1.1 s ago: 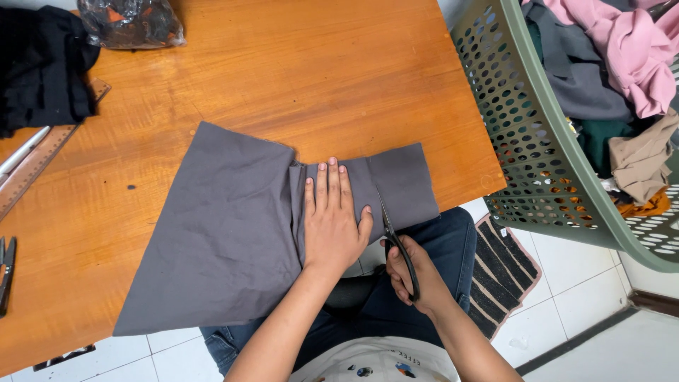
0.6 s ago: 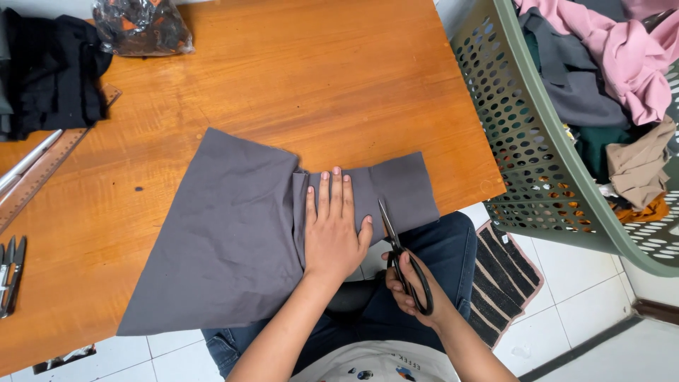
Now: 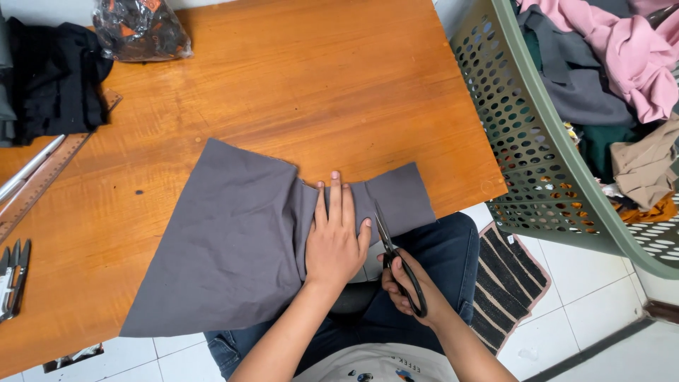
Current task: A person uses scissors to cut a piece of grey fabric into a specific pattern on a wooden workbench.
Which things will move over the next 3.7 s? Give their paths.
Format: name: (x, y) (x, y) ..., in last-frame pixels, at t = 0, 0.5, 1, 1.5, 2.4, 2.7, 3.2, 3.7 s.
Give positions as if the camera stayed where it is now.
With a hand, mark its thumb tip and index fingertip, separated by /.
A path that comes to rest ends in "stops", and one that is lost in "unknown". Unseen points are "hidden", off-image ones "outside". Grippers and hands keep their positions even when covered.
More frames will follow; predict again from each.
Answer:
black-handled scissors: (394, 257) (391, 248) (391, 247) (391, 247) (389, 239) (389, 238) (388, 236) (389, 247)
right hand: (395, 256)/(375, 261) (389, 244)/(372, 251) (387, 243)/(372, 251) (386, 244)/(373, 253) (384, 232)/(370, 251) (385, 229)/(370, 252) (382, 229)/(370, 249) (378, 238)/(373, 267)

